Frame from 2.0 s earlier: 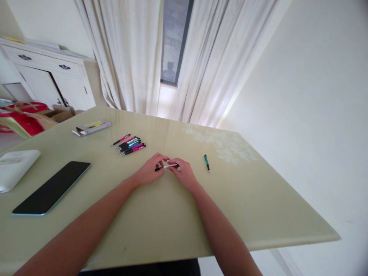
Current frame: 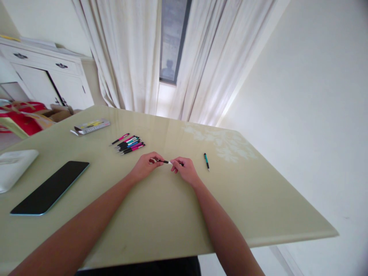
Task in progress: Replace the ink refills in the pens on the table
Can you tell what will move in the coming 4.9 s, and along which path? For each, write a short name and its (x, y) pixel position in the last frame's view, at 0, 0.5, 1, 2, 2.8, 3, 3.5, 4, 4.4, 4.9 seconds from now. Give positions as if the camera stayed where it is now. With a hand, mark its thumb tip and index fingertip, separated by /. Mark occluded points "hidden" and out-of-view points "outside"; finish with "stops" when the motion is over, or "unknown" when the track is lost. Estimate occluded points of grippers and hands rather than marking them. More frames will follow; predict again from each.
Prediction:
white pen with black grip: (170, 163) (170, 162) (171, 161) (172, 161) (173, 160) (173, 160) (173, 159) (211, 147) (211, 156) (211, 160)
pink pen: (134, 148) (134, 148) (134, 148) (134, 148) (134, 148) (134, 148) (134, 148) (138, 147) (139, 148) (168, 161)
left hand: (165, 162)/(164, 160) (163, 156)/(162, 158) (164, 160)/(163, 164) (164, 159)/(163, 165) (167, 163)/(166, 163) (166, 164)/(165, 163) (167, 163)/(166, 162) (139, 151)/(138, 147) (136, 150)/(136, 150) (164, 161)/(164, 160)
right hand: (172, 161)/(172, 169) (173, 158)/(173, 167) (174, 158)/(174, 167) (175, 157)/(175, 167) (176, 155)/(177, 159) (176, 155)/(177, 158) (176, 156)/(177, 155) (212, 148)/(207, 152) (210, 155)/(211, 159) (169, 163)/(167, 164)

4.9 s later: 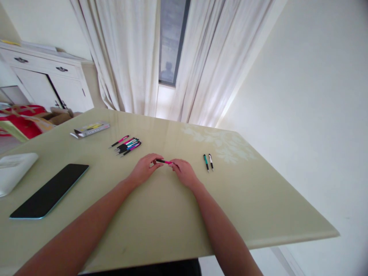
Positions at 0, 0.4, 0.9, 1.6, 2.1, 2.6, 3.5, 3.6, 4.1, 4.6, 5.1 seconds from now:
pink pen: (167, 163) (168, 164) (169, 163) (166, 166) (167, 166) (167, 166) (168, 165) (167, 166) (173, 162) (175, 162) (186, 155)
left hand: (164, 163)/(164, 161) (161, 161)/(159, 168) (162, 162)/(157, 166) (162, 164)/(159, 169) (163, 166)/(161, 169) (163, 166)/(161, 169) (163, 164)/(161, 170) (162, 163)/(159, 171) (161, 163)/(160, 170) (160, 167)/(162, 167) (159, 170)/(159, 171)
right hand: (169, 164)/(167, 166) (170, 165)/(168, 168) (170, 166)/(169, 166) (167, 167)/(166, 168) (167, 167)/(167, 167) (168, 166)/(167, 167) (169, 167)/(168, 167) (169, 167)/(168, 167) (173, 164)/(172, 164) (173, 166)/(172, 166) (181, 162)/(180, 161)

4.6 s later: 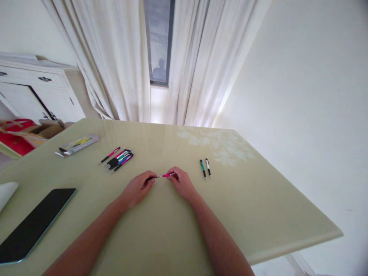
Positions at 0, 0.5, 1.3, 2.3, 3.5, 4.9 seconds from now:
pink pen: (168, 176) (179, 163) (177, 156) stops
black pen grip section: (149, 179) (145, 184) (146, 190) (150, 183) (153, 186) (161, 194)
thin ink refill: (159, 176) (155, 182) (162, 186) (162, 174) (159, 174) (159, 174)
left hand: (154, 180)/(156, 179) (152, 183)/(153, 184) (158, 187)/(157, 193) (153, 183)/(156, 180) (156, 186)/(157, 185) (155, 193)/(163, 194)
right hand: (168, 177)/(167, 176) (176, 171)/(175, 170) (172, 175)/(173, 177) (170, 185)/(166, 182) (162, 187)/(160, 186) (170, 180)/(168, 179)

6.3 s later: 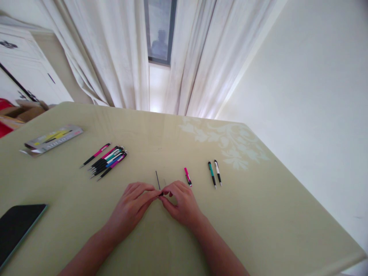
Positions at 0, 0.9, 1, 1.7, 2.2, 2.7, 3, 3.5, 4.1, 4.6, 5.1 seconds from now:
black pen grip section: (162, 194) (174, 179) (174, 179) (169, 181) (169, 181) (168, 180) (172, 180) (176, 177) (168, 189) (165, 190) (153, 193)
thin ink refill: (158, 180) (158, 180) (158, 180) (155, 180) (155, 186) (158, 188) (158, 187) (159, 186) (156, 190) (153, 183) (150, 177)
left hand: (153, 197)/(161, 192) (153, 193)/(156, 188) (153, 193)/(156, 189) (153, 194)/(155, 189) (146, 188)/(145, 190) (149, 189)/(148, 192) (149, 188)/(148, 191) (149, 188)/(148, 191) (152, 188)/(151, 191) (161, 190)/(160, 186) (157, 182)/(161, 180)
right hand: (162, 196)/(163, 195) (176, 183)/(179, 185) (176, 183)/(179, 185) (169, 188)/(165, 188) (173, 185)/(166, 182) (171, 185)/(165, 185) (175, 182)/(173, 180) (175, 181)/(176, 174) (165, 192)/(168, 188) (160, 190)/(162, 193) (186, 170)/(185, 166)

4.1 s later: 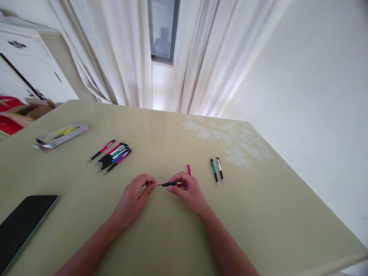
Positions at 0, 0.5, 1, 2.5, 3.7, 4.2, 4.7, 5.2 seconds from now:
pink pen: (189, 169) (189, 169) (188, 167) (169, 179) (169, 180) (168, 181) (170, 177) (172, 178)
black pen grip section: (171, 184) (168, 185) (157, 188) (157, 180) hidden hidden hidden hidden
thin ink refill: (160, 185) (157, 178) (155, 171) hidden hidden hidden hidden hidden
left hand: (156, 183)/(155, 186) (164, 185)/(164, 182) (161, 177)/(164, 176) (161, 180)/(165, 172) (163, 181)/(163, 177) (164, 182)/(164, 176) (160, 175)/(162, 174) (161, 176)/(160, 175)
right hand: (169, 187)/(171, 183) (164, 185)/(166, 188) (188, 167)/(187, 163) (174, 176)/(167, 176) (173, 179)/(164, 178) (173, 178)/(165, 176) (177, 172)/(171, 172) (179, 170)/(173, 170)

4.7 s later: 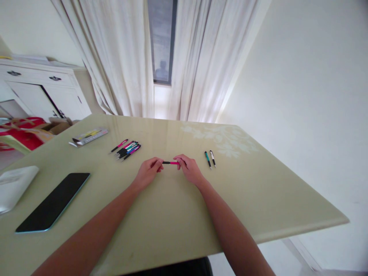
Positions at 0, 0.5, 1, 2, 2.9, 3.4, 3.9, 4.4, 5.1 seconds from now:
pink pen: (172, 163) (174, 163) (174, 162) (175, 164) (176, 165) (176, 163) (177, 163) (181, 158) (212, 155)
left hand: (164, 161)/(165, 163) (165, 162)/(164, 164) (165, 163)/(166, 161) (166, 164)/(167, 166) (167, 166)/(167, 170) (167, 164)/(168, 171) (169, 168)/(169, 169) (168, 165)/(169, 166) (130, 156)/(131, 154)
right hand: (177, 159)/(172, 161) (179, 158)/(175, 160) (181, 157)/(176, 159) (180, 156)/(175, 159) (182, 154)/(178, 158) (182, 154)/(178, 158) (180, 154)/(177, 157) (176, 158)/(176, 163) (210, 155)/(213, 158)

